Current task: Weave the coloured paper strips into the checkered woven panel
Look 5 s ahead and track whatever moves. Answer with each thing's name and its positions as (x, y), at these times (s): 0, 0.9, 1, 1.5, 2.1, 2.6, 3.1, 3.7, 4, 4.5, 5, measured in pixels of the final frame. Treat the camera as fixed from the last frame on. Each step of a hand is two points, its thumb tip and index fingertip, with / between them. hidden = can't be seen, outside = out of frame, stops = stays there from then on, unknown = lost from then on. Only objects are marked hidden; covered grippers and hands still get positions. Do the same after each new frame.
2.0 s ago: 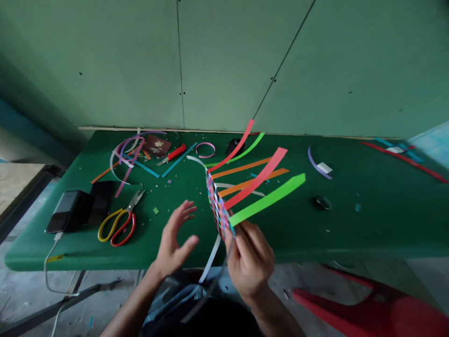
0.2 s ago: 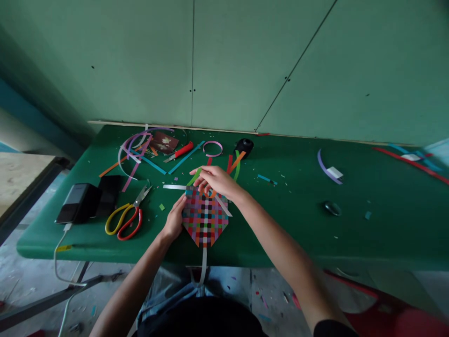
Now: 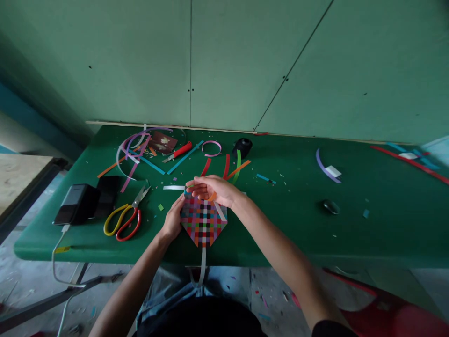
left hand: (185, 196)/(187, 191) (185, 199)/(188, 193) (185, 199)/(187, 193) (188, 200)/(190, 195) (191, 200)/(195, 196) (191, 201)/(197, 197) (192, 202)/(199, 202) (192, 202)/(198, 202) (192, 201)/(198, 204) (193, 203)/(197, 197) (192, 202)/(194, 194)
right hand: (193, 176)/(187, 185) (187, 199)/(183, 183) (190, 196)/(187, 179) (194, 191)/(204, 173) (193, 194)/(205, 172) (194, 194)/(202, 176) (193, 196)/(200, 180) (192, 198)/(192, 186) (196, 194)/(209, 176) (195, 189)/(195, 173) (194, 187)/(188, 179)

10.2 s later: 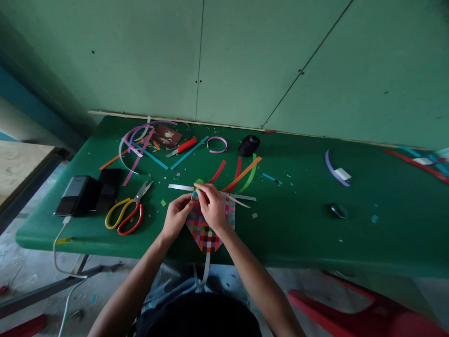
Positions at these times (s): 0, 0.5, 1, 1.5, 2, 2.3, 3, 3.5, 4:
left hand: (195, 201)/(196, 194) (193, 200)/(196, 192) (182, 206)/(184, 203) (188, 201)/(184, 206) (186, 203)/(182, 206) (186, 204)/(181, 210) (189, 207)/(180, 212) (187, 203)/(179, 211) (186, 201)/(180, 210)
right hand: (200, 191)/(194, 184) (201, 190)/(192, 182) (193, 216)/(189, 205) (197, 221)/(190, 212) (189, 226)/(192, 212) stops

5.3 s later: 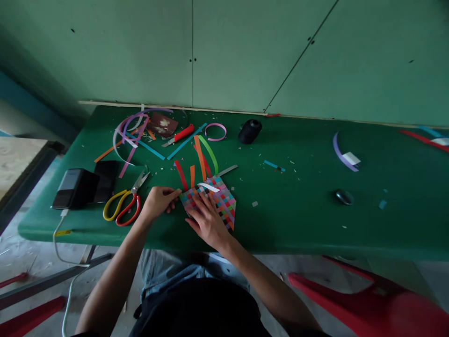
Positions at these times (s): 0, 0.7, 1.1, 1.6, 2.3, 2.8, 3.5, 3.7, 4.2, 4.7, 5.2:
left hand: (182, 190)/(178, 199) (184, 192)/(178, 202) (180, 190)/(177, 199) (183, 194)/(179, 202) (184, 193)/(180, 201) (181, 192)/(180, 191) (185, 195)/(182, 197) (183, 196)/(181, 196) (181, 210)/(183, 207) (182, 214)/(183, 210) (181, 214)/(184, 211)
right hand: (188, 218)/(187, 212) (188, 216)/(188, 210) (188, 217)/(187, 210) (188, 217)/(190, 210) (188, 217)/(189, 210) (188, 218)/(190, 210) (187, 219)/(190, 210) (192, 221)/(192, 212) (206, 222)/(202, 218) stops

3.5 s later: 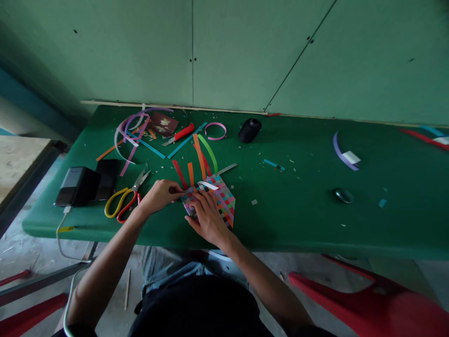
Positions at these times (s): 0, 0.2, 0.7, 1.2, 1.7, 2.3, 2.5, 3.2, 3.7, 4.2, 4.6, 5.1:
left hand: (185, 193)/(182, 194) (183, 194)/(181, 194) (181, 207)/(183, 204) (182, 211)/(183, 208) (181, 211)/(184, 208) (184, 212)/(185, 209) (184, 212)/(186, 209) (181, 210)/(184, 206) stops
right hand: (187, 216)/(190, 208) (191, 219)/(192, 209) (206, 220)/(202, 216) stops

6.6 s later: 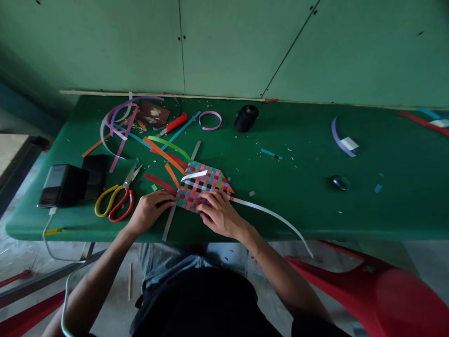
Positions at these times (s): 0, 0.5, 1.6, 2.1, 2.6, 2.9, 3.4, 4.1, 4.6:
multicoloured checkered woven panel: (202, 188) (202, 187) (202, 188) (202, 187) (202, 188) (202, 189) (201, 190) (202, 214) (208, 185)
left hand: (175, 202)/(177, 200) (175, 201)/(177, 199) (176, 202)/(178, 199) (173, 205)/(179, 200) (175, 205)/(180, 205) (175, 206)/(181, 205) (174, 204)/(178, 204) (196, 240)/(197, 245) (202, 209)/(199, 216)
right hand: (203, 213)/(198, 212) (202, 212)/(199, 210) (202, 212)/(199, 211) (202, 213)/(198, 211) (202, 213)/(198, 212) (202, 214)/(200, 213) (202, 215)/(199, 212) (212, 246)/(200, 246) (210, 216)/(206, 219)

